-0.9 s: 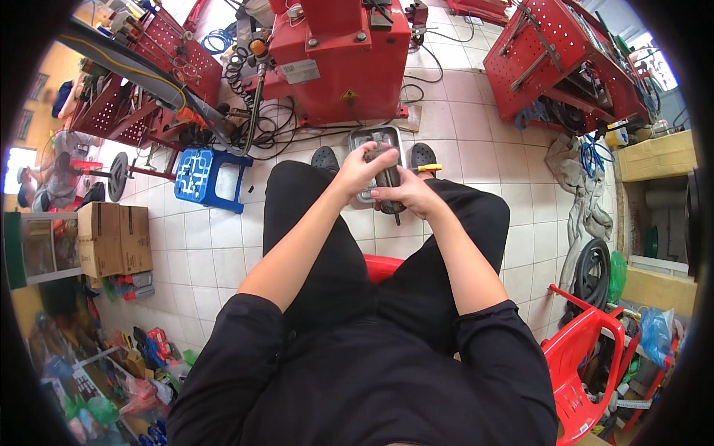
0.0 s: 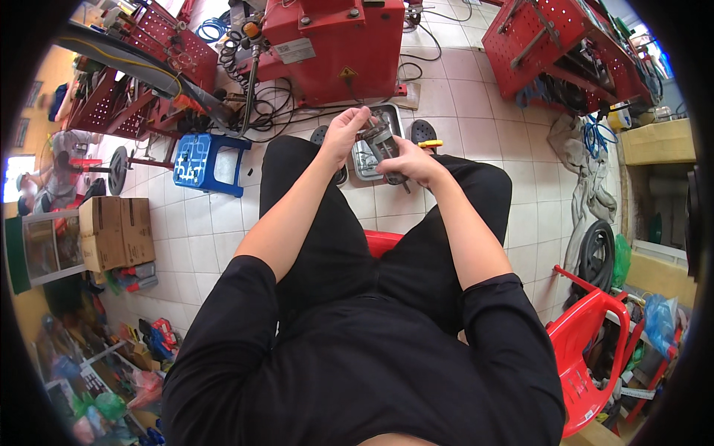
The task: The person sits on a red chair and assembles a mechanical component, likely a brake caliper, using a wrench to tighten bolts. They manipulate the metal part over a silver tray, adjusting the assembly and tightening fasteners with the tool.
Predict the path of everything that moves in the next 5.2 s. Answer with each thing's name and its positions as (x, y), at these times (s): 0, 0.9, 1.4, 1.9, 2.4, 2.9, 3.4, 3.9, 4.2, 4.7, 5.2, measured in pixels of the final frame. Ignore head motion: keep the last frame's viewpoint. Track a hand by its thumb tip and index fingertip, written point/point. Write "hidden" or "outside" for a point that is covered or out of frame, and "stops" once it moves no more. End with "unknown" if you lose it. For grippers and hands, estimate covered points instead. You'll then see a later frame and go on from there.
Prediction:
metal cylindrical assembly with rods and toothed end: (384, 148) (383, 137) (382, 143) (389, 157) (380, 163) (368, 157) (364, 161) (380, 177) (395, 226) (394, 279) (416, 339)
left hand: (363, 110)/(374, 111) (385, 120)/(382, 112) (392, 128)/(380, 112) (396, 132)/(393, 112) (384, 132)/(382, 121) (373, 125)/(376, 120) (367, 132)/(368, 128) (389, 149)/(391, 132) (421, 221)/(415, 171) (425, 283)/(393, 226) (442, 328)/(436, 286)
right hand: (379, 168)/(376, 148) (378, 162)/(391, 132) (492, 192)/(505, 183) (447, 373)/(444, 374) (439, 373)/(437, 369) (426, 387)/(423, 373) (433, 390)/(437, 388) (448, 382)/(448, 374) (539, 295)/(540, 291) (385, 277)/(430, 268) (429, 363)/(425, 361)

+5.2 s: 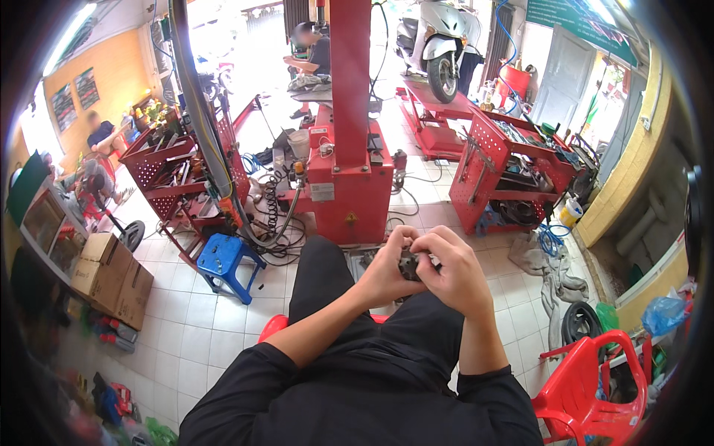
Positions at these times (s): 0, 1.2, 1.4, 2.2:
metal cylindrical assembly with rods and toothed end: (414, 265) (396, 273) (407, 259) (401, 260)
left hand: (428, 280)/(416, 239) (420, 287)/(400, 244) (424, 277)/(400, 233) (419, 276)/(400, 239)
right hand: (422, 259)/(419, 248) (584, 350)/(613, 297) unknown

